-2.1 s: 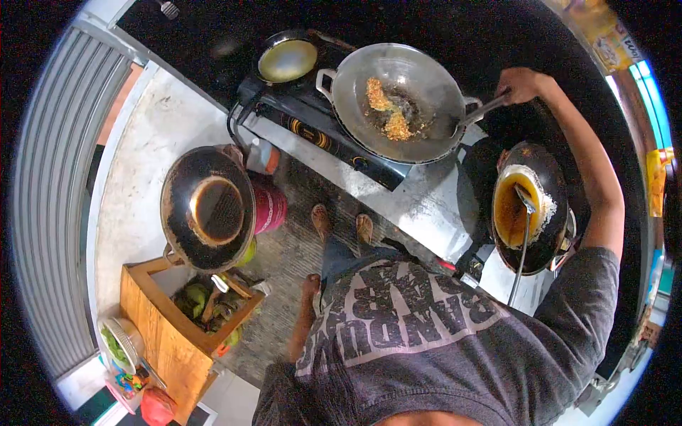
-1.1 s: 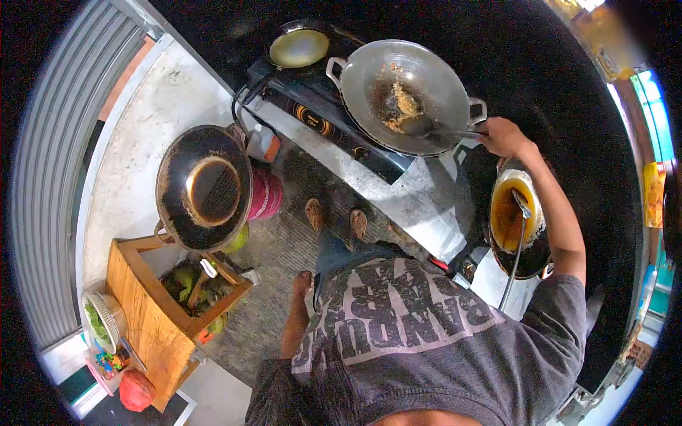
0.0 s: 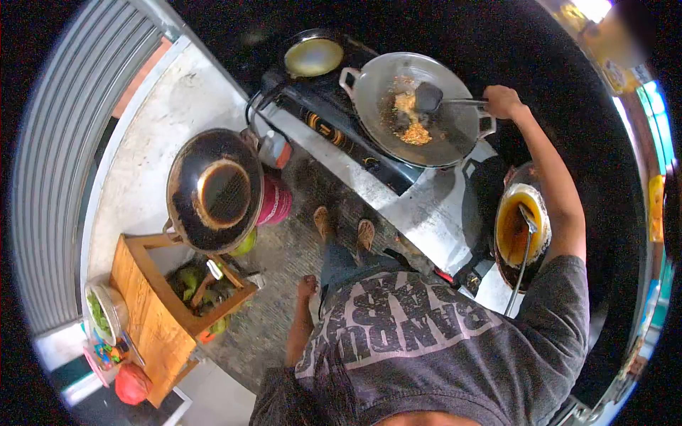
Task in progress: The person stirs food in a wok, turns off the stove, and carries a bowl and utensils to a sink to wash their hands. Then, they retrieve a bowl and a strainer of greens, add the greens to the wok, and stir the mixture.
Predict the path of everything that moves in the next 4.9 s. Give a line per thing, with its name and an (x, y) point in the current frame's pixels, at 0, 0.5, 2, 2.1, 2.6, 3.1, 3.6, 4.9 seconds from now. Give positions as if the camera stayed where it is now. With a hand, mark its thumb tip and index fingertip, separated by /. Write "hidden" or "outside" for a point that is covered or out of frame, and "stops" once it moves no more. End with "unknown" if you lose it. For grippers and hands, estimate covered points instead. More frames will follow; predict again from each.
long metal spatula: (456, 101) (418, 86) (456, 161) (469, 170) (448, 140) (448, 143) (474, 171) (446, 226)
fried minced seasoning: (410, 117) (403, 125) (400, 137) (402, 137) (406, 129) (405, 130) (405, 136) (392, 190)
left hand: (314, 275)/(315, 280) (317, 295)/(315, 294) (323, 321)/(326, 320) (326, 316)/(328, 317) (318, 314)/(319, 314) (338, 321)/(338, 322) (335, 319)/(339, 320) (397, 357)/(386, 357)
right hand: (491, 106)/(491, 102) (466, 84)/(459, 79) (484, 184)/(479, 166) (497, 195)/(491, 177) (468, 163)/(463, 146) (465, 162)/(460, 145) (501, 195)/(496, 179) (369, 254)/(362, 238)

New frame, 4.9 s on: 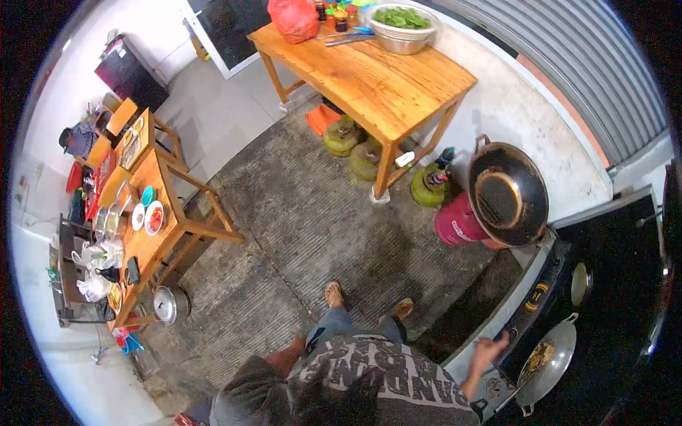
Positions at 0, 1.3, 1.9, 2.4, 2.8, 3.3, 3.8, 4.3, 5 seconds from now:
steel mixing bowl: (99, 220) (99, 220) (99, 220) (101, 227) (99, 224) (90, 225) (182, 221) (321, 208) (421, 237)
chopped leafy greens: hidden (104, 228) (104, 228) (104, 229) (102, 226) (91, 229) (185, 225) (310, 218) (407, 239)
left hand: (308, 347)/(305, 334) (313, 313)/(315, 320) (226, 340)/(231, 344) (199, 343)/(207, 346) (149, 320)/(154, 323) (95, 263)/(101, 261) (164, 246)/(173, 243) (280, 221)/(287, 215) (401, 212)/(401, 217)
right hand: (484, 341)/(498, 336) (220, 152)/(222, 161) (115, 209)/(121, 214) (103, 212)/(107, 205) (104, 211)/(107, 212) (95, 206)/(98, 207) (154, 207)/(159, 194) (287, 219)/(291, 204) (390, 244)/(408, 214)

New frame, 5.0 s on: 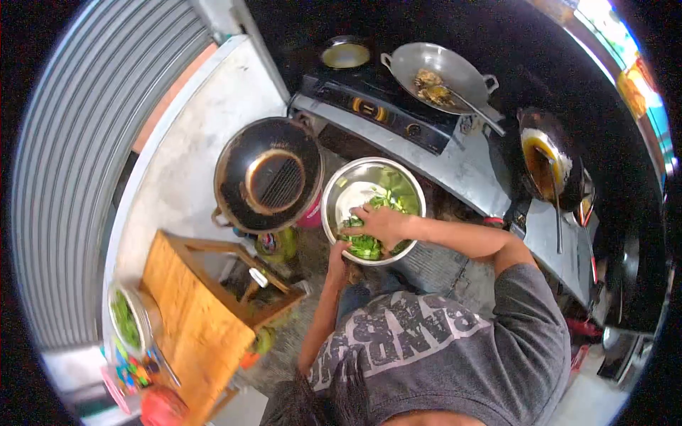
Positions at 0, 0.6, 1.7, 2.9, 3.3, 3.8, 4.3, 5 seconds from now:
steel mixing bowl: (373, 211) (397, 123) (370, 81) (423, 84) (426, 93) (420, 99) (407, 97) (403, 88)
chopped leafy greens: (375, 226) (400, 125) (387, 71) (442, 69) (447, 78) (455, 75) (434, 74) (416, 77)
left hand: (345, 241)/(350, 240) (370, 144)/(373, 147) (354, 99)/(355, 100) (392, 79)/(398, 82) (390, 86)/(397, 91) (383, 95)/(392, 99) (375, 96)/(381, 102) (381, 87)/(385, 92)
right hand: (387, 248)/(345, 232) (407, 136)/(392, 110) (430, 44)/(429, 39) (405, 104)/(406, 103) (400, 83)/(400, 81) (406, 106)/(403, 106) (405, 114)/(405, 112) (393, 115)/(391, 98)

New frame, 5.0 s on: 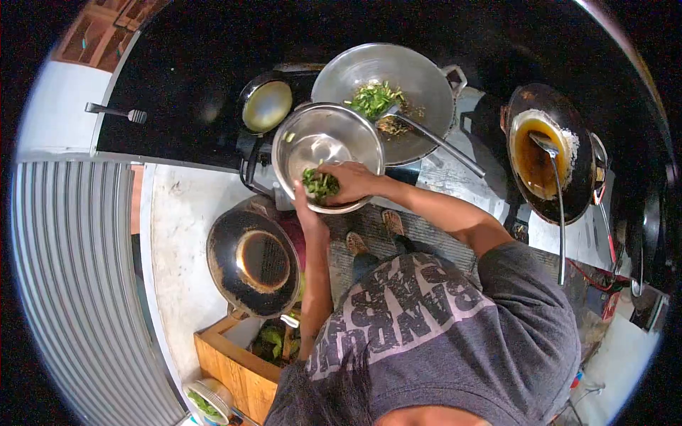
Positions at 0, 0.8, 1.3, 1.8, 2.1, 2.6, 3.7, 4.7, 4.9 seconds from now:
steel mixing bowl: (328, 158) (273, 162) (320, 145) (318, 151) (316, 149) (317, 150) (285, 145) (305, 152) (296, 177)
chopped leafy greens: (320, 184) (344, 114) (333, 132) stops
left hand: (295, 184)/(308, 172) (254, 201)/(264, 183) (284, 183)/(298, 167) (283, 190)/(295, 174) (281, 187)/(292, 173) (284, 187)/(291, 173) (260, 180)/(267, 167) (280, 191)/(287, 177) (272, 217)/(285, 199)
right hand: (327, 201)/(319, 171) (360, 104)/(360, 96) (289, 124)/(290, 118) (330, 169)/(327, 164) (327, 168)/(326, 164) (328, 151)/(327, 142) (357, 133)/(353, 123) (334, 166)/(331, 162) (336, 196)/(326, 196)

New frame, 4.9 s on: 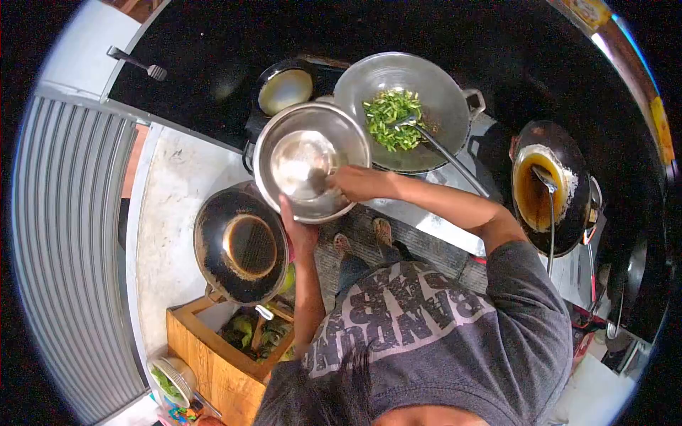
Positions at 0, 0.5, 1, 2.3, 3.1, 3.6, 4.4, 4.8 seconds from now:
long metal spatula: (442, 151) (442, 151) (442, 151) hidden (438, 168) (435, 107) (421, 127) (436, 105)
steel mixing bowl: (312, 162) (302, 181) (304, 178) (240, 360) (227, 391) stops
chopped leafy greens: (392, 118) (392, 118) (392, 118) (392, 118) (392, 118) (392, 118) (382, 100) (386, 95)
left hand: (281, 198)/(295, 183) (275, 221)/(287, 204) (280, 213)/(293, 197) (265, 367)/(271, 353) (245, 398)/(248, 386) (295, 364)/(300, 365) (315, 303)/(316, 304) (325, 304)/(328, 303)
right hand: (345, 190)/(334, 189) (335, 198)/(320, 191) (347, 208)/(340, 208) (416, 91)/(425, 79) (454, 207)/(463, 194) (477, 118)/(473, 106) (447, 135)/(447, 132) (450, 110)/(453, 117)

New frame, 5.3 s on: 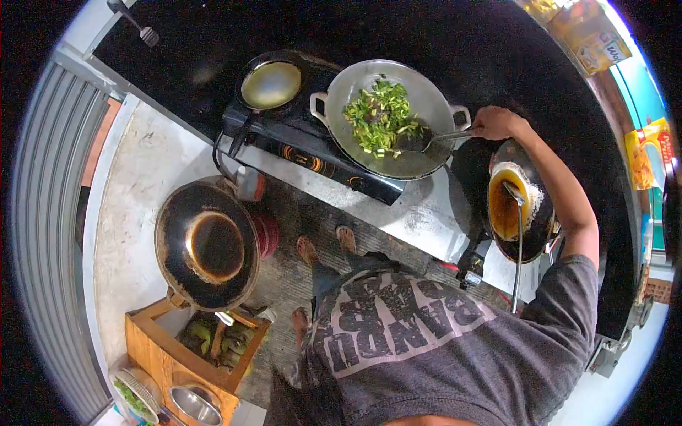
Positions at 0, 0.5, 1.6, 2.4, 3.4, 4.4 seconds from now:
long metal spatula: (442, 137) (461, 111) (450, 137) (417, 110) (436, 155) (412, 166)
chopped leafy greens: (379, 116) (381, 118) (378, 133) (375, 116) (387, 126) (384, 122)
right hand: (469, 135)/(470, 133) (480, 105)/(485, 100) (475, 126)/(484, 127) (432, 124)/(426, 129) (457, 166)/(457, 174) (432, 174)/(417, 186)

